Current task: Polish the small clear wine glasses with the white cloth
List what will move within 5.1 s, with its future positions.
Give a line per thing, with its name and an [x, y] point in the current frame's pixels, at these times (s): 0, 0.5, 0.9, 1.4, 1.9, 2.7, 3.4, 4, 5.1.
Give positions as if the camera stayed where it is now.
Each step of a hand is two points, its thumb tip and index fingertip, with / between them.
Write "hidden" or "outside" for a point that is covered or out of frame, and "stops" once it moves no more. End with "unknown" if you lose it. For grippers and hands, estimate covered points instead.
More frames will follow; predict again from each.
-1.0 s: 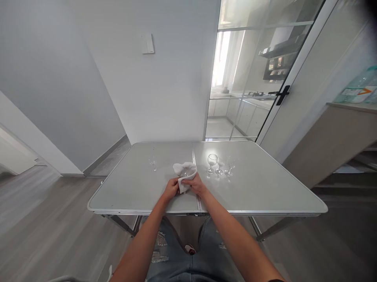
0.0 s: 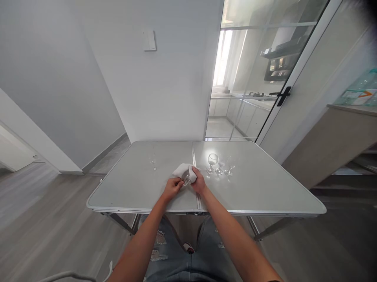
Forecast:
white cloth: [184, 172] [184, 173] [181, 174] [187, 176] [183, 170] [180, 178] [180, 184] [180, 184] [182, 181]
small clear wine glass: [186, 177] [179, 173] [181, 173] [182, 174] [182, 171] [177, 176] [175, 174] stops
left hand: [184, 182]/[180, 188] [178, 176]/[178, 182] [181, 180]/[178, 188] [185, 183]/[180, 190] [180, 177]/[180, 183] [179, 177]/[178, 179] [175, 176]/[177, 169] [175, 176]/[174, 169] [180, 178]/[177, 171]
right hand: [193, 168]/[188, 169] [183, 177]/[182, 169] [180, 182]/[176, 177] [190, 171]/[186, 172] [187, 172]/[182, 172] [179, 178]/[179, 179] stops

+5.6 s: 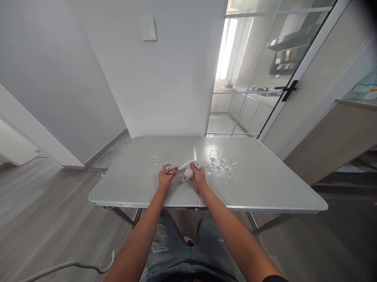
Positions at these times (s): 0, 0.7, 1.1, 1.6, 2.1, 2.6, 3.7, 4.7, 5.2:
white cloth: [187, 171] [183, 176] [184, 175] [181, 179] [182, 175] [181, 176] [181, 181] stops
left hand: [176, 171]/[171, 166] [180, 172]/[179, 170] [173, 168]/[173, 167] [175, 169]/[174, 168] [177, 170]/[177, 169] [174, 168]/[173, 168] [175, 170]/[174, 169] [180, 173]/[180, 172] [178, 171]/[178, 170]
right hand: [193, 163]/[192, 165] [181, 173]/[180, 169] [181, 172]/[182, 172] [180, 183]/[178, 178] [182, 181]/[180, 174] [182, 182]/[181, 176] [180, 185]/[179, 179] [180, 174]/[177, 174] [180, 174]/[184, 177]

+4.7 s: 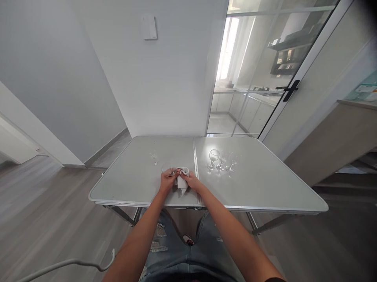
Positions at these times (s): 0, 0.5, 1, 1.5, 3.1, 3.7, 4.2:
white cloth: [183, 180] [184, 180] [190, 180] [187, 182] hidden [222, 184] [223, 186]
small clear wine glass: [171, 173] [168, 171] [171, 170] [179, 171] hidden [218, 167] [214, 168]
left hand: [180, 173]/[180, 172] [178, 171]/[178, 170] [179, 171]/[179, 170] [181, 172]/[183, 172] [178, 169]/[179, 163] [179, 169]/[179, 166] [178, 169]/[179, 173]
right hand: [180, 173]/[177, 173] [180, 174]/[184, 176] [191, 174]/[188, 173] [180, 175]/[178, 172] unknown

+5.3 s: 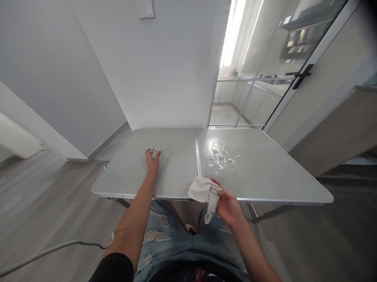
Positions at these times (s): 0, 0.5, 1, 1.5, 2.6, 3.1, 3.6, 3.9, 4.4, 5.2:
white cloth: [204, 194] [203, 193] [214, 156] [188, 162] [188, 164] stops
small clear wine glass: [154, 152] [156, 153] [182, 160] [183, 162] [185, 164] stops
left hand: [159, 152]/[152, 150] [161, 151]/[155, 147] [183, 168]/[180, 156] [182, 168]/[181, 158] [183, 170]/[182, 160] stops
right hand: [219, 193]/[213, 182] [213, 190]/[212, 182] [210, 162]/[209, 160] [188, 167]/[188, 155] [192, 170]/[187, 154] [192, 170]/[187, 154] [193, 170]/[191, 152] [193, 170]/[189, 153] [193, 170]/[190, 152] [193, 170]/[188, 155]

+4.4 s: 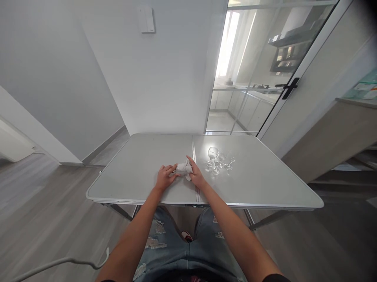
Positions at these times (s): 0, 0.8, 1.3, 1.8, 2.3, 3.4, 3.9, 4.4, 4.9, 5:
left hand: [180, 174]/[178, 164] [180, 175]/[179, 166] [180, 175]/[178, 166] [180, 174]/[178, 165] [180, 176]/[179, 167] [180, 172]/[180, 167] [176, 167]/[177, 166] [182, 176]/[178, 178] [178, 170]/[174, 171] [177, 169]/[174, 170]
right hand: [190, 174]/[187, 157] [190, 175]/[185, 159] [189, 175]/[184, 160] [191, 174]/[188, 161] [191, 175]/[185, 162] [191, 174]/[187, 158] [188, 174]/[186, 157] [184, 176]/[179, 170] [190, 165]/[182, 162] [188, 170]/[183, 160]

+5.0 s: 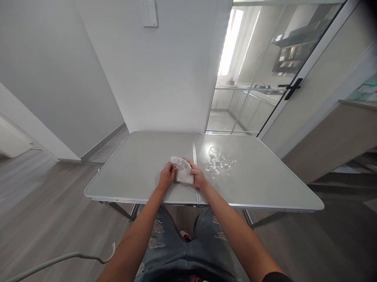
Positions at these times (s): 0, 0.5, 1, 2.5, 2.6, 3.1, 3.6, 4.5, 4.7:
white cloth: [183, 171] [185, 156] [184, 162] [184, 174] [184, 174] [179, 164] [186, 162] [189, 162] [186, 165]
left hand: [177, 168]/[174, 169] [176, 168]/[176, 168] [180, 175]/[182, 176] [175, 167]/[174, 167] [176, 167]/[175, 168] [176, 169]/[171, 167] [179, 169]/[174, 165] [183, 174]/[185, 171] [183, 175]/[185, 175]
right hand: [189, 170]/[183, 160] [185, 177]/[179, 163] [191, 173]/[184, 172] [186, 170]/[182, 164] [187, 169]/[183, 163] [182, 177]/[173, 170] [189, 168]/[188, 157] [210, 159]/[193, 152] [204, 160]/[191, 154]

